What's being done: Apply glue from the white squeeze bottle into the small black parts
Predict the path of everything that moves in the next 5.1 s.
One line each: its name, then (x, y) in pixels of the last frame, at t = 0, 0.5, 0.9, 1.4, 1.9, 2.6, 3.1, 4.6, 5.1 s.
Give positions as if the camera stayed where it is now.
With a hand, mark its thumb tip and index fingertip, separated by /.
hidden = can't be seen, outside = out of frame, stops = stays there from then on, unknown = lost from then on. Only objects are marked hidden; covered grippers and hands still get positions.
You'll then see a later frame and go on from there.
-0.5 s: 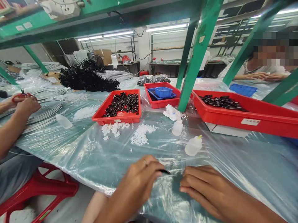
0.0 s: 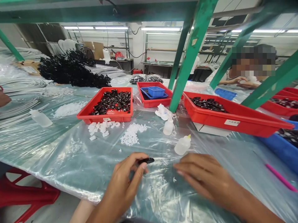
small glossy black part: (146, 161) (144, 162) (147, 161) (147, 162) (149, 164) (148, 165) (150, 167) (155, 173) (155, 175)
white squeeze bottle with yellow nozzle: (183, 146) (184, 150) (187, 160) (188, 160) (186, 162) (187, 160) (185, 161) (188, 158) (187, 158)
left hand: (145, 163)/(149, 158) (143, 161)/(147, 162) (145, 162)/(148, 157) (145, 164)/(148, 159) (146, 166)/(151, 160) (146, 168)/(152, 163) (149, 170)/(155, 162) (153, 174)/(157, 170) (154, 176)/(157, 172)
right hand: (185, 167)/(179, 170) (179, 153)/(183, 148) (183, 164)/(182, 152) (185, 162)/(181, 151) (181, 164)/(179, 155) (181, 161)/(179, 152) (181, 162)/(178, 156) (184, 156)/(179, 149) (185, 160)/(178, 144)

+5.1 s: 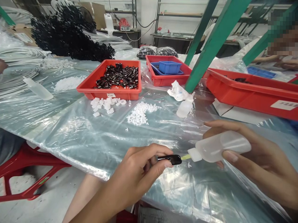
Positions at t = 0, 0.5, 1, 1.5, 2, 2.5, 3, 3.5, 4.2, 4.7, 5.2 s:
small glossy black part: (170, 160) (170, 158) (169, 156) (170, 157) (169, 157) (169, 157) (169, 158) (170, 158) (168, 155) (159, 141) (153, 135)
left hand: (169, 162)/(173, 157) (168, 165)/(174, 154) (169, 164)/(172, 162) (169, 164)/(175, 159) (170, 166)/(175, 159) (169, 164)/(171, 164) (168, 166)/(175, 157) (169, 166)/(175, 158) (169, 163)/(172, 159) (155, 143)/(162, 157) (151, 139)/(161, 134)
right hand: (216, 148)/(208, 127) (214, 143)/(205, 128) (217, 144)/(208, 134) (217, 148)/(210, 135) (217, 145)/(209, 133) (221, 145)/(209, 128) (217, 145)/(205, 127) (214, 144)/(205, 128) (219, 143)/(209, 125) unknown

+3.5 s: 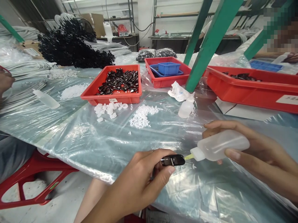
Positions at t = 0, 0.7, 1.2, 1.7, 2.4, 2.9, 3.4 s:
small glossy black part: (173, 160) (171, 157) (161, 143) (155, 138) (166, 151) (193, 175) (191, 173)
white squeeze bottle with yellow nozzle: (220, 145) (223, 142) hidden hidden (209, 131) stops
tiny white plastic insert: (194, 166) (194, 166) hidden hidden hidden (203, 164) hidden
left hand: (172, 168)/(178, 160) (172, 165)/(175, 161) (157, 145)/(165, 160) (153, 142)/(163, 136) (165, 156)/(169, 145) (186, 182)/(190, 164) (186, 180)/(187, 163)
right hand: (216, 144)/(206, 128) (222, 143)/(211, 125) unknown

